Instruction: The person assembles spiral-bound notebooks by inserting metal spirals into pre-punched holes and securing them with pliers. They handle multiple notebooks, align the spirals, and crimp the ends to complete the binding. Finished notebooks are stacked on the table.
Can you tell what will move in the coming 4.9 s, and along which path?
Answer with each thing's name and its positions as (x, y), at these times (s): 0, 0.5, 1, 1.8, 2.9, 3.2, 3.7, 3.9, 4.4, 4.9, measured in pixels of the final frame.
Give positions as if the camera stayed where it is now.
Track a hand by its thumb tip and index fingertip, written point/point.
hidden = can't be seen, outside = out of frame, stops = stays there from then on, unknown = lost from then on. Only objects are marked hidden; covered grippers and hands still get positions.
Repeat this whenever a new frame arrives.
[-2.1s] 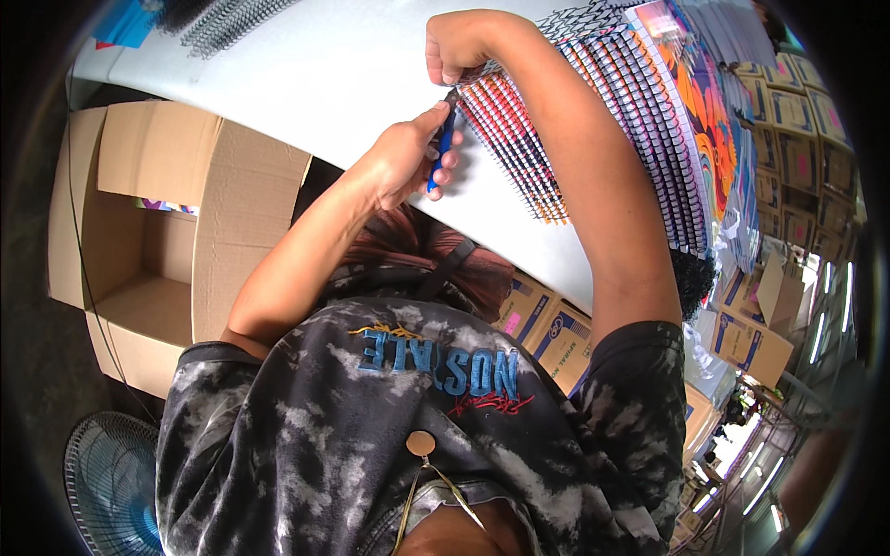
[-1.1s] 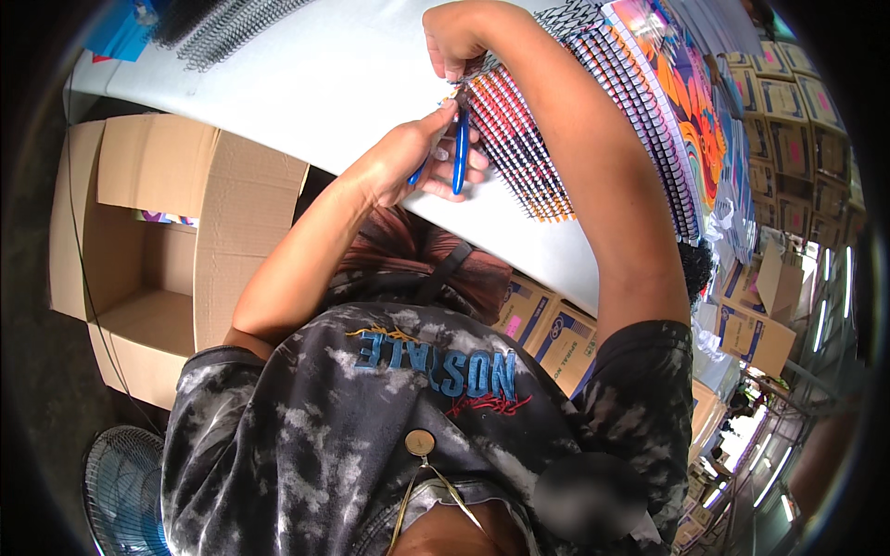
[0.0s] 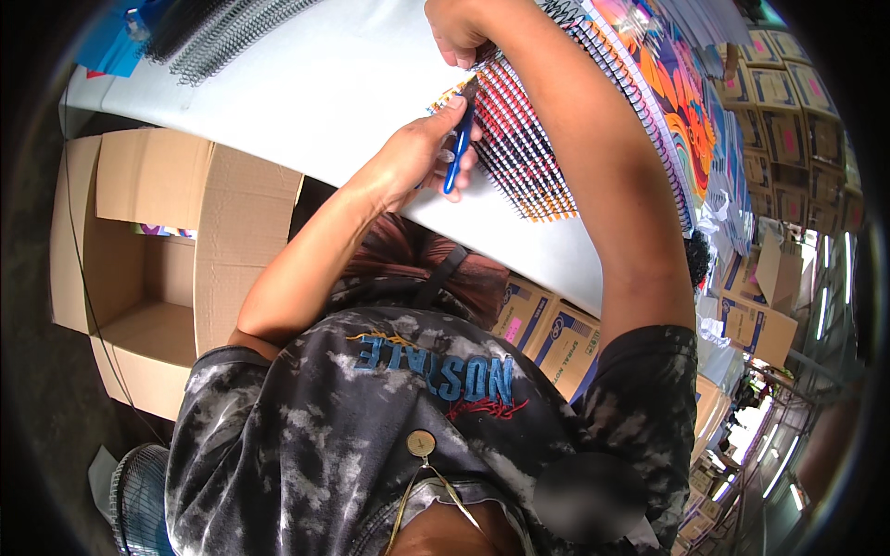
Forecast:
blue-handled cutting pliers: (463, 122) (479, 124) (493, 111) (501, 121) (498, 107) (513, 101) (523, 110) (518, 94) (522, 105) (521, 87)
bunch of black spiral offcuts: hidden hidden hidden (509, 33) (498, 23) (516, 31) (512, 19) (504, 8) outside outside
left hand: (457, 98)/(483, 135) (470, 87)/(500, 129) (487, 78)/(511, 121) (490, 82)/(519, 129) (489, 75)/(521, 124) (506, 62)/(536, 113) (516, 61)/(546, 117) (513, 55)/(541, 108) (515, 64)/(542, 114) (512, 45)/(547, 102)
right hand: (469, 62)/(471, 62) (471, 55)/(473, 57) (491, 49)/(473, 49) (501, 36)/(494, 41) (511, 36)/(486, 34) (516, 29)/(499, 26) (526, 41)/(485, 24) (520, 32)/(482, 16) (514, 29)/(488, 6) (492, 19)/outside

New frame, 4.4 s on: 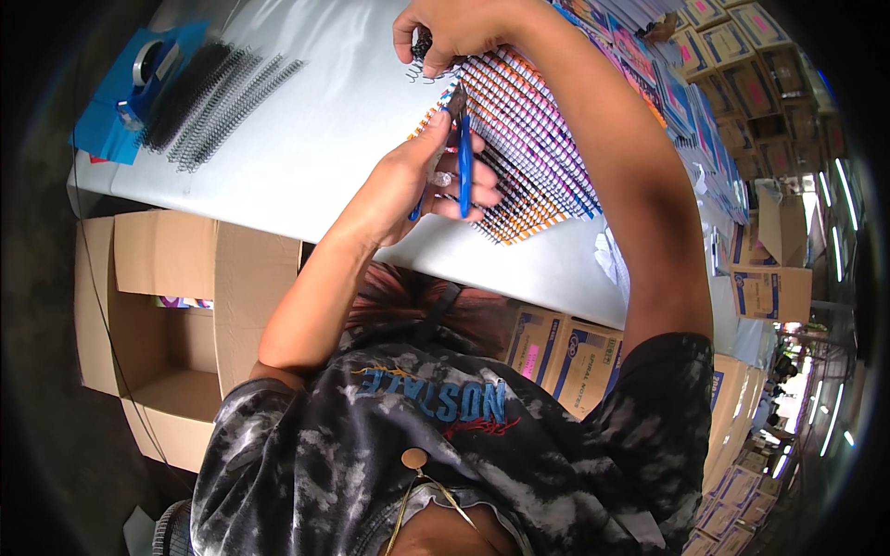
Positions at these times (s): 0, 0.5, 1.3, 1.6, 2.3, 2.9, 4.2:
blue-handled cutting pliers: (456, 142) (450, 127) (440, 122) (447, 116) (459, 112) (461, 114) (443, 142)
bunch of black spiral offcuts: (421, 47) (414, 43) (405, 50) (404, 46) (395, 38) (393, 26) hidden
left hand: (437, 109)/(479, 144) (430, 93)/(479, 132) (422, 97)/(463, 139) (425, 81)/(479, 123) (434, 76)/(482, 119) (429, 76)/(488, 124) (421, 110)/(478, 143)
right hand: (439, 75)/(415, 60) (419, 71)/(397, 54) (417, 72)/(397, 56) (415, 71)/(396, 53) (398, 58)/(381, 40) (389, 42)/(375, 22) (632, 119)/(624, 101)

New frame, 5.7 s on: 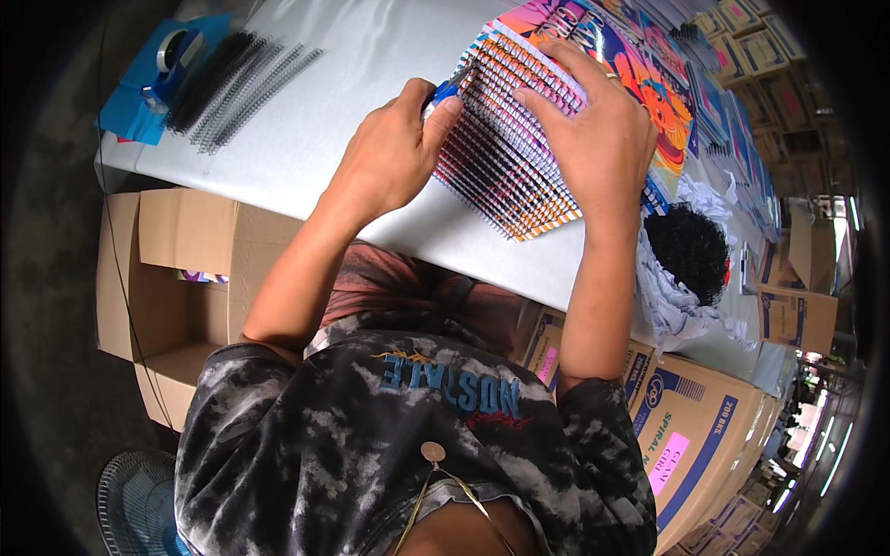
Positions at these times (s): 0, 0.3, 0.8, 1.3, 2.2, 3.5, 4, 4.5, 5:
blue-handled cutting pliers: (446, 90) (435, 114) (447, 95) (443, 110) (438, 139) (427, 144) (432, 122) (433, 151) (419, 153)
left hand: (454, 98)/(439, 114) (421, 77)/(473, 122) (441, 99)/(453, 131) (444, 113)/(440, 130) (434, 127)/(447, 148) (414, 111)/(465, 146) (435, 128)/(428, 140) (428, 126)/(446, 153) (411, 126)/(448, 155)
right hand: (527, 95)/(553, 49) (527, 98)/(551, 44) (528, 111)/(550, 48) (526, 118)/(547, 46) (523, 125)/(541, 44) (520, 132)/(538, 44) (518, 130)/(535, 42) (518, 130)/(537, 44) (517, 126)/(531, 39)

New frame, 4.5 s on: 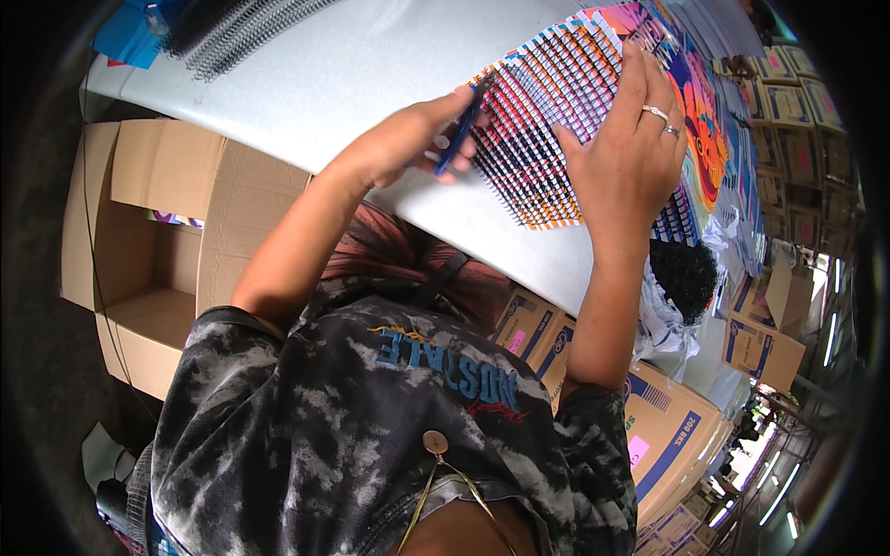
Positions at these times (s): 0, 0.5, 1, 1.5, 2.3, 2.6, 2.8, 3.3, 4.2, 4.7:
blue-handled cutting pliers: (466, 118) (449, 119) (443, 129) (442, 116) (424, 145) (435, 126) (421, 149) (427, 151) (422, 150) (347, 75)
left hand: (470, 92)/(477, 123) (449, 87)/(480, 126) (449, 101)/(457, 133) (444, 112)/(440, 135) (418, 106)/(454, 149) (431, 121)/(421, 143) (409, 108)/(444, 151) (409, 109)/(438, 153) (401, 109)/(413, 152) (342, 97)/(319, 68)
right hand: (569, 121)/(626, 49) (569, 117)/(624, 42) (567, 115)/(623, 43) (566, 114)/(624, 43) (587, 121)/(634, 57) (571, 124)/(635, 48) (553, 159)/(683, 173) (503, 200)/(579, 192) (496, 202)/(585, 197) (536, 227)/(583, 189)

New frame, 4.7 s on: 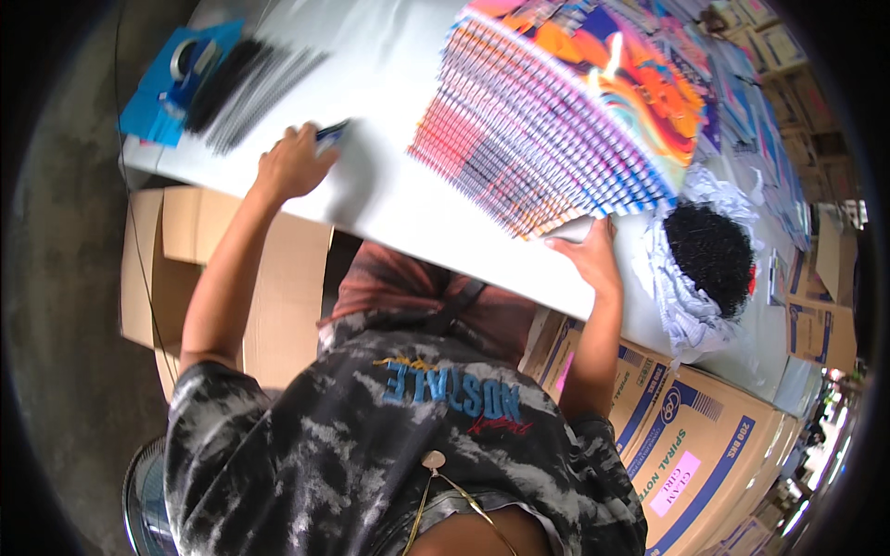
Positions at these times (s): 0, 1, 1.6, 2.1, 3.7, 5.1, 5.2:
blue-handled cutting pliers: (327, 133) (301, 135) stops
stack of blonde-girl spiral notebooks: (584, 95) (571, 46) (487, 3) (553, 40) (587, 117) (619, 243) (605, 242)
stack of red-orange spiral notebooks: (494, 174) (503, 138) (441, 93) (429, 83) (475, 58) stops
left hand: (339, 150)/(318, 128) (436, 50)/(466, 61) (389, 25)/(414, 34) outside/(523, 6) (419, 23)/(449, 35) (578, 179)/(548, 196) (582, 185)/(564, 176)
right hand: (548, 242)/(590, 195) (573, 165)/(566, 153) (540, 92)/(514, 73) (666, 69)/(587, 34) (646, 143)/(613, 127) (669, 298)/(647, 260) (653, 312)/(646, 279)

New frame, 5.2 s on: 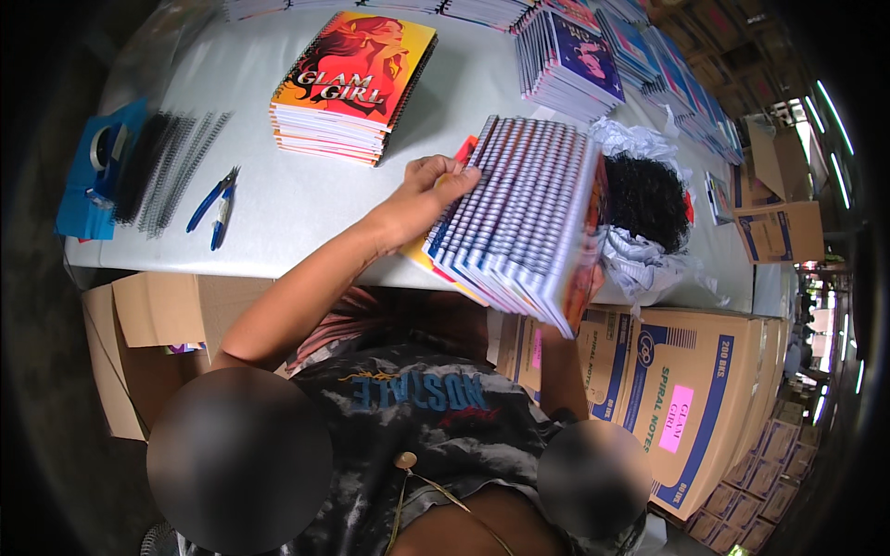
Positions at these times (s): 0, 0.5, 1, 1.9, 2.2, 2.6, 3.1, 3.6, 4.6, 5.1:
stack of blonde-girl spiral notebooks: (521, 220) (510, 218) (504, 219) (505, 213) (486, 146) (499, 120) (465, 112) (485, 87) stops
blonde-girl spiral notebook: hidden hidden (424, 202) (271, 101) (129, 156) (104, 294) (160, 202) (313, 143) (628, 126) (500, 52)
red-orange spiral notebook: (442, 202) (418, 250) (376, 245) (197, 230) (33, 204) (50, 319) (67, 233) (171, 119) (351, 59) (316, 51)
left hand: (484, 174)/(468, 170) (444, 167)/(453, 182) (444, 176)/(454, 186) (196, 84)/(192, 68) (71, 213)/(65, 198) (83, 336)/(78, 325) (113, 260)/(109, 243) (208, 168)/(212, 139) (334, 35)/(312, 16) (466, 19)/outside
right hand: (596, 267)/(579, 240) (591, 268)/(575, 236) (588, 270)/(567, 235) (573, 235)/(547, 209) (552, 155)/(525, 136) (557, 123)/(530, 110) (512, 100)/(497, 92) (498, 120)/(483, 91) (646, 149)/(635, 128) (552, 60)/(565, 49)

